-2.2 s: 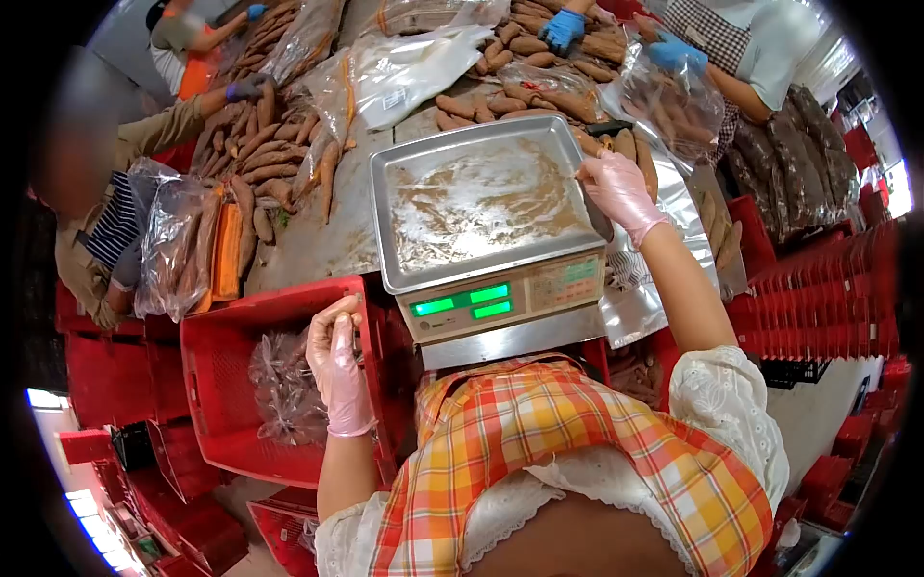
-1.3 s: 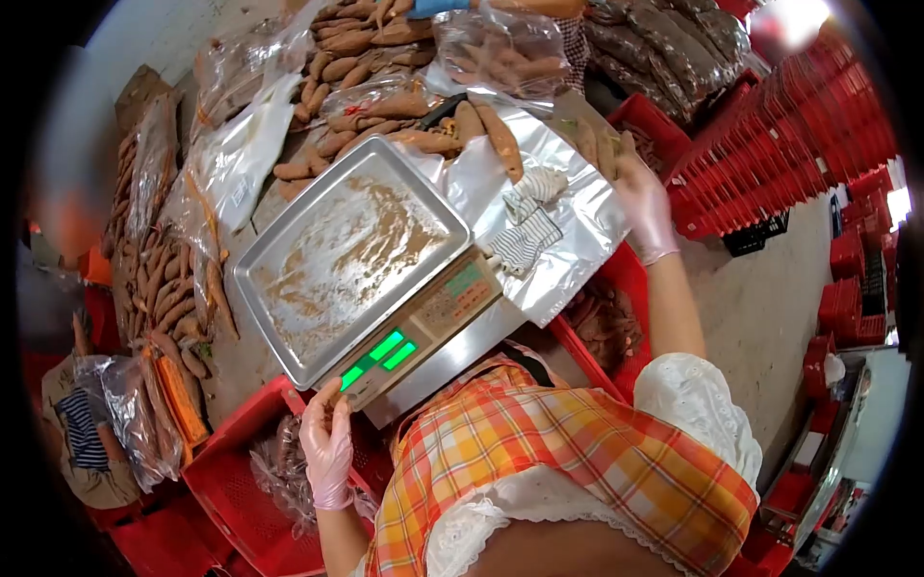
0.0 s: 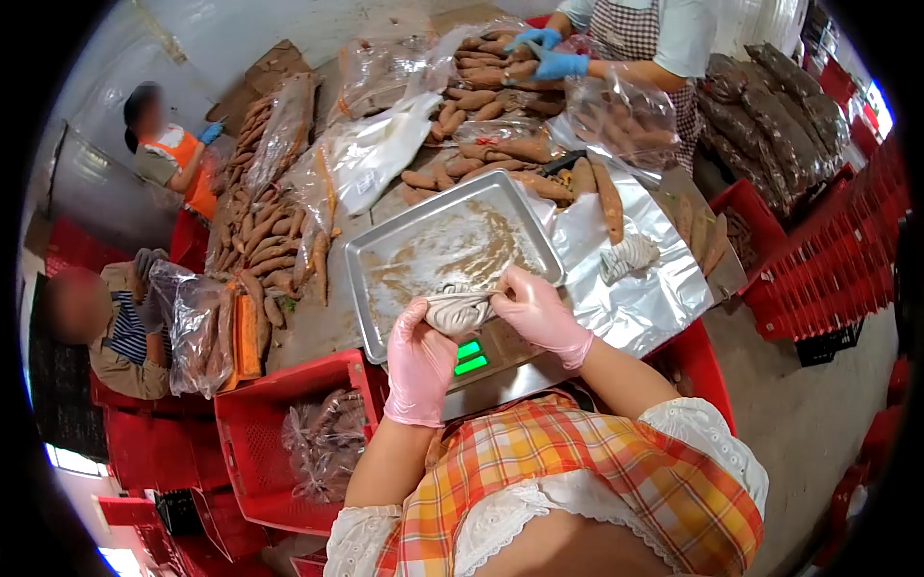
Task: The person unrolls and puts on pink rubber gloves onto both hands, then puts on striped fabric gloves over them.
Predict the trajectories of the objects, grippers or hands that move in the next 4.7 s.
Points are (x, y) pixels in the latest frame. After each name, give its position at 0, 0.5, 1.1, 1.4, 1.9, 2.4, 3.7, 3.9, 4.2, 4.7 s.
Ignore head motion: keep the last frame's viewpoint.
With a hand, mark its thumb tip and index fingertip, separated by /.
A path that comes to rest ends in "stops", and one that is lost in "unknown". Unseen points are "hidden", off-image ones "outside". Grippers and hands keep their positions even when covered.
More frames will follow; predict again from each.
striped fabric glove: (458, 310) (412, 306) (347, 321) (331, 311) (326, 309) (316, 314) (348, 243) (359, 252) (381, 272) (373, 286)
striped fabric glove: (628, 258) (628, 258) (628, 258) (628, 258) (628, 258) (628, 258) (628, 258) (628, 258) (628, 258) (598, 183)
left hand: (434, 308)/(439, 295) (371, 305)/(378, 290) (257, 326)/(297, 283) (240, 325)/(274, 278) (255, 322)/(280, 291) (241, 330)/(270, 293) (283, 323)/(285, 309) (313, 286)/(304, 263) (315, 251)/(322, 243) (298, 246)/(315, 241)
right hand: (498, 295)/(502, 294) (396, 267)/(383, 275) (320, 277)/(313, 291) (301, 265)/(307, 265) (292, 264)/(293, 265) (301, 271)/(315, 273) (316, 216)/(317, 219) (347, 208)/(345, 217) (539, 204)/(544, 187) (610, 195)/(604, 194)

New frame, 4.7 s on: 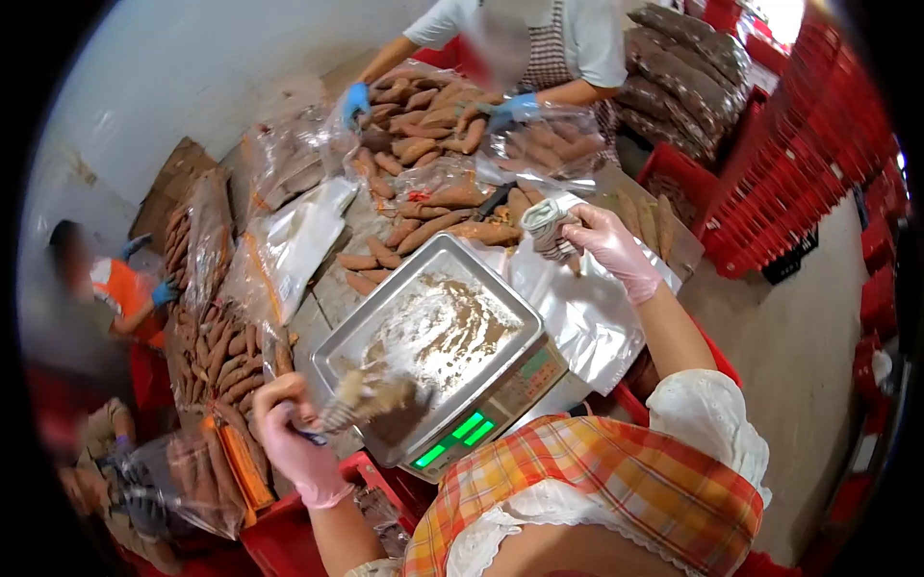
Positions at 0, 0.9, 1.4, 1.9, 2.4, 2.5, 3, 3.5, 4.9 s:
striped fabric glove: (361, 400) (345, 449) (356, 464) (350, 478) (338, 487) (331, 489) (326, 492) (323, 498) (315, 503)
striped fabric glove: (550, 224) (294, 412) (304, 434) (307, 440) (300, 436) (292, 444) (281, 439) (279, 440) (273, 451)
left hand: (278, 398)/(294, 388) (271, 428)/(271, 420) (280, 453)/(288, 434) (284, 460)/(292, 441) (267, 461)/(281, 436) (262, 464)/(276, 438) (259, 470)/(274, 443) (257, 471)/(274, 445) (250, 487)/(268, 459)
right hand: (568, 234)/(560, 234) (292, 388)/(284, 390) (279, 413)/(276, 424) (287, 417)/(283, 423) (282, 407)/(283, 416) (260, 419)/(264, 421) (259, 391)/(268, 396) (258, 387)/(264, 384) (283, 427)/(284, 420)

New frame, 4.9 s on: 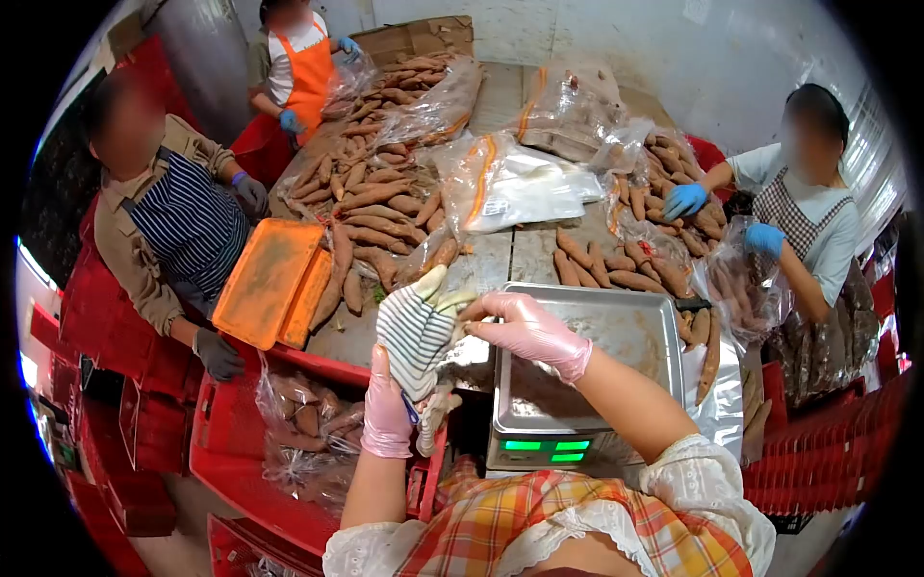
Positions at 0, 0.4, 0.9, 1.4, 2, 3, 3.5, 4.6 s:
striped fabric glove: (435, 414) (446, 414) (419, 420) (429, 410) (434, 399) (445, 331) hidden (530, 355)
striped fabric glove: (419, 329) (436, 328) (463, 304) (453, 326) (445, 359) (494, 283) (526, 259) (587, 289)
left hand: (373, 341)/(419, 333) (382, 347)/(422, 331) (394, 349)/(407, 350) (428, 351)/(430, 339) (426, 332)/(425, 332) (524, 324)/(525, 311) (539, 318)/(529, 291) (605, 366)/(624, 346)
right hand: (476, 323)/(470, 316) (479, 310)/(470, 302) (543, 243)/(540, 252) (506, 284)/(501, 272) (468, 389)/(475, 382) (468, 266)/(453, 264) (488, 272)/(486, 246) (520, 319)/(503, 271)

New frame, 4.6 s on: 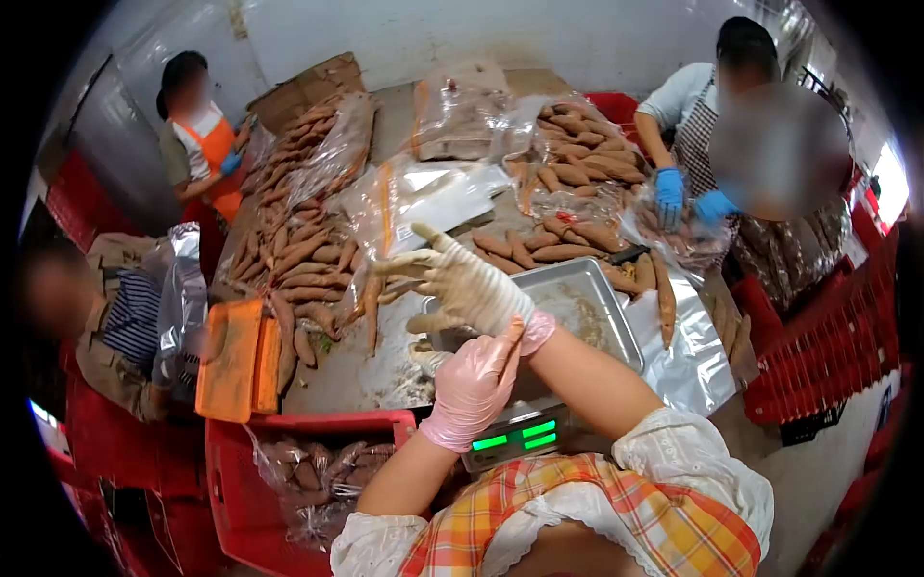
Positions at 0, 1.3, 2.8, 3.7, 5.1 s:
striped fabric glove: (432, 361) hidden (420, 384) (435, 322) (473, 275)
striped fabric glove: (465, 284) (507, 260) (454, 300) (448, 409) (506, 380)
left hand: (513, 349)/(520, 325) (412, 289)/(403, 278) (402, 331)/(427, 321) (445, 330)/(447, 322) (515, 322)/(508, 322)
right hand: (409, 331)/(387, 293) (501, 294)/(482, 265) (453, 248)/(459, 256) (469, 337)/(447, 320) (454, 275)/(438, 273)

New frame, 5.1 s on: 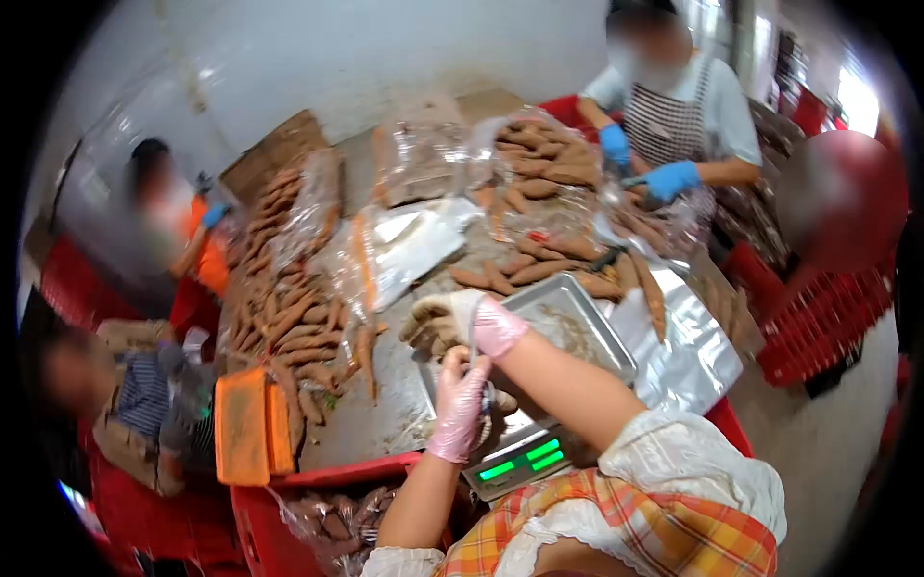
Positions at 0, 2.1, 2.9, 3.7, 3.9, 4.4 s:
striped fabric glove: (442, 320) (525, 293) (498, 302) (479, 326) (473, 337) (456, 345)
striped fabric glove: (491, 414) hidden (443, 362) (420, 346) (405, 315) (394, 341)
left hand: (488, 358)/(483, 359) (553, 307)/(548, 290) (418, 313)/(415, 293) (393, 344)/(388, 349) (405, 313)/(421, 351) (392, 326)/(409, 312)
right hand: (425, 323)/(411, 323) (488, 298)/(481, 293) (428, 316)/(427, 321) (430, 322)/(446, 321) (429, 340)/(440, 337) (408, 343)/(404, 330)

